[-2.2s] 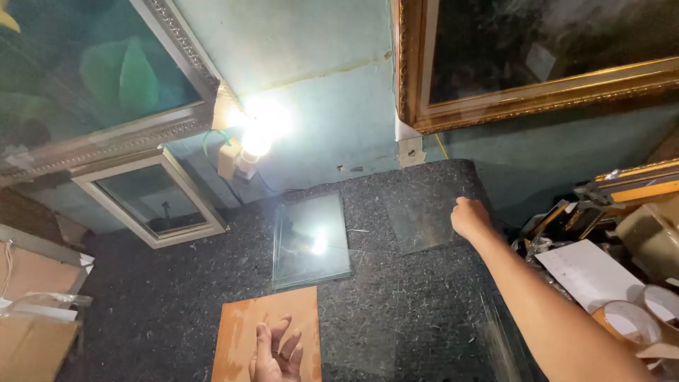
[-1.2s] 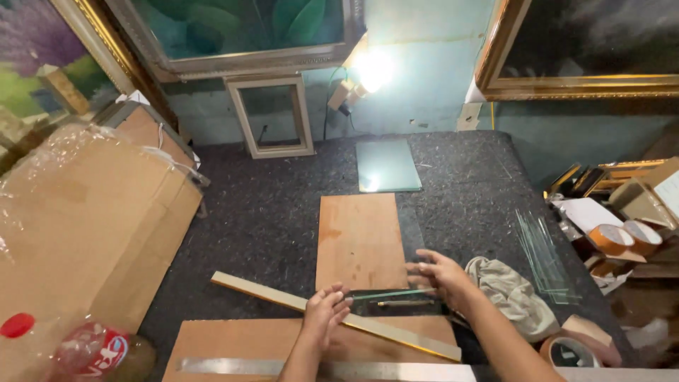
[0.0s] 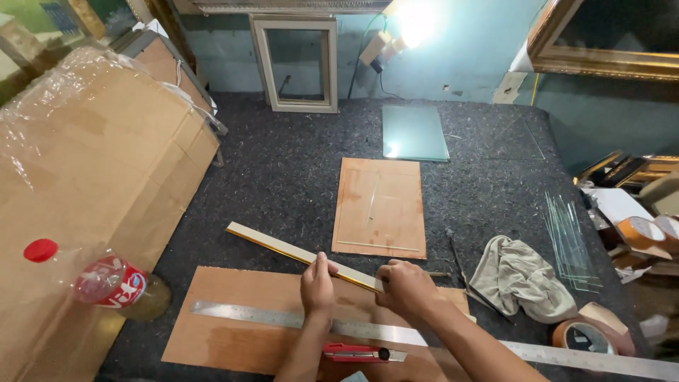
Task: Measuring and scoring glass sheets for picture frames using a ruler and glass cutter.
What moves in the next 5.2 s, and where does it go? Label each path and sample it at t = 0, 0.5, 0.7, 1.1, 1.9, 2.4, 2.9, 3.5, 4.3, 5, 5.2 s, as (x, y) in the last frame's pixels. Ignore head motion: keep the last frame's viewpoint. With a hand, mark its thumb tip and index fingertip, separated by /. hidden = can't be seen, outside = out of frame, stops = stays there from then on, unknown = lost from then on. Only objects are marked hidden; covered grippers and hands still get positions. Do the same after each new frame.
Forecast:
long cream and gold frame strip: (348, 274) (357, 291) stops
long steel ruler: (456, 342) (456, 342) (455, 342) (515, 263) (533, 249) (528, 252) (531, 252) (547, 251) (537, 250) stops
thin black pen: (489, 305) (489, 305) (489, 305) (489, 305) (489, 305) (489, 305) (489, 305) (497, 302) (442, 218) (444, 223) (444, 223)
left hand: (318, 255)/(337, 273) (371, 291)/(368, 300) (383, 298)/(379, 302) (356, 235)/(344, 243) (360, 236)/(338, 241) stops
right hand: (379, 296)/(378, 284) (372, 337)/(378, 323) (375, 321)/(387, 333) (473, 251)/(504, 274) (495, 236)/(524, 251) (489, 239)/(506, 246) (493, 240)/(508, 235) (498, 299)/(503, 300) (431, 216)/(426, 215) (433, 222)/(431, 228) (435, 222)/(431, 226)

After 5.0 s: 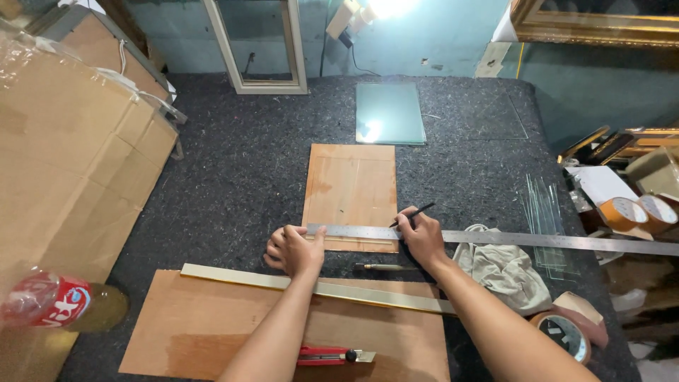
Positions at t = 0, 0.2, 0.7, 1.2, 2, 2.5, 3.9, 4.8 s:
long steel ruler: (509, 239) (510, 239) (510, 240) (510, 240) (512, 241) (511, 241) (485, 150) (482, 160)
thin black pen: (413, 214) (413, 215) (412, 215) (412, 215) (412, 216) (445, 202) (454, 150) (410, 143)
left hand: (323, 230)/(302, 233) (323, 230)/(301, 233) (323, 230)/(302, 234) (324, 230)/(302, 234) (323, 230)/(302, 235) (323, 230)/(301, 234) (330, 161)/(314, 166) (332, 163)/(314, 163)
right hand: (401, 215)/(399, 220) (402, 214)/(399, 219) (400, 216)/(398, 220) (400, 216)/(398, 220) (400, 217)/(398, 219) (433, 200)/(423, 195) (449, 163)/(437, 153) (399, 140)/(397, 131)

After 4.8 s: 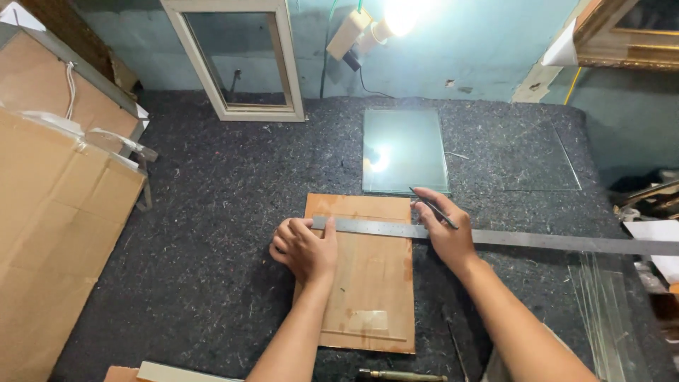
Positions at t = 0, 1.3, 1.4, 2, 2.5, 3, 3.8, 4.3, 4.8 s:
long steel ruler: (530, 240) (533, 242) (532, 241) (533, 241) (535, 242) (539, 243) (532, 286) outside outside
thin black pen: (433, 208) (429, 212) (428, 211) (430, 213) (430, 212) (457, 203) (484, 296) outside outside
left hand: (331, 224)/(308, 226) (331, 226)/(309, 227) (332, 225)/(310, 227) (331, 224)/(310, 228) (333, 223)/(310, 226) (331, 224)/(310, 228) (411, 344)/(381, 306) outside outside
right hand: (418, 204)/(415, 191) (415, 209)/(413, 217) (415, 207)/(412, 215) (416, 207)/(412, 214) (415, 209)/(412, 217) (440, 197)/(431, 196) (461, 305)/(449, 281) outside outside

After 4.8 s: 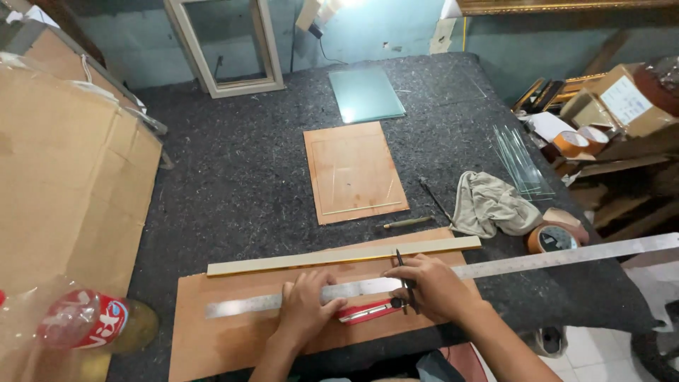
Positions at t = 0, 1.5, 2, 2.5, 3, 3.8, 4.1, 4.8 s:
clear glass pane: (354, 175) (315, 170) (322, 165) (286, 137) (289, 150) (283, 157) (322, 171) (317, 175)
long steel ruler: (456, 273) hidden (443, 278) stops
thin black pen: (405, 281) (363, 201) (414, 196) (414, 189) stops
left hand: (344, 298)/(337, 289) (335, 202)/(320, 176) (301, 170)/(306, 170) (269, 169)/(273, 162) (269, 170)/(275, 165) (264, 176)/(270, 171) (295, 183)/(302, 181) (296, 191)/(291, 222)
right hand: (391, 291)/(385, 277) (357, 199)/(352, 198) (423, 194)/(413, 169) (323, 208)/(318, 177) (313, 189)/(309, 160) (367, 130)/(383, 119) (399, 165)/(385, 152) (377, 236)/(379, 233)

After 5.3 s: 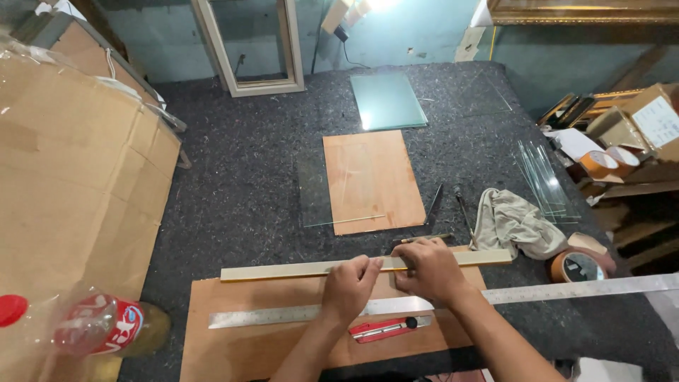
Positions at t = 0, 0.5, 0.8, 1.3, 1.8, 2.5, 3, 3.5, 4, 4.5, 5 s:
long cream and gold frame strip: (367, 265) (329, 172) (356, 160) (359, 168) stops
left hand: (379, 259)/(368, 283) (349, 189)/(354, 194) (357, 181)/(359, 174) (361, 172)/(357, 150) (357, 172)/(352, 151) (370, 174)/(361, 146) (370, 180)/(359, 146) stops
right hand: (400, 276)/(395, 257) (394, 246)/(395, 219) (386, 235)/(389, 217) (362, 239)/(379, 206) (367, 235)/(374, 200) (373, 233)/(378, 202) (375, 237)/(381, 219) stops

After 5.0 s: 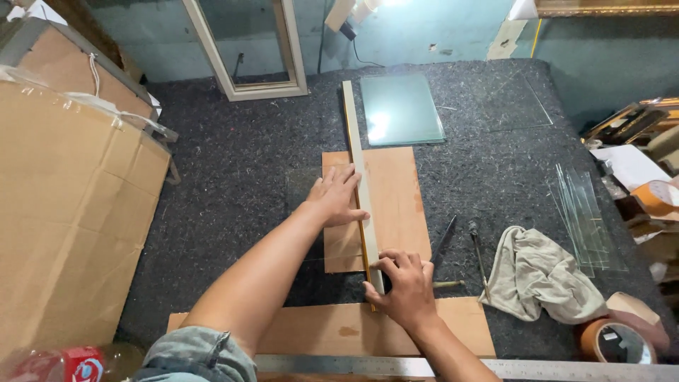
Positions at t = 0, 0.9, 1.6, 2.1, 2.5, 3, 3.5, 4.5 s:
thin dark swab-tipped brush: (478, 251) (478, 251) (478, 251) (478, 251) (478, 251) (479, 247) (409, 252) (385, 202)
right hand: (368, 285)/(375, 268) (369, 286)/(376, 269) (369, 286)/(377, 270) (370, 288)/(377, 271) (370, 286)/(377, 270) (473, 267)/(490, 260) (416, 265)/(411, 254) (385, 209)/(385, 204)

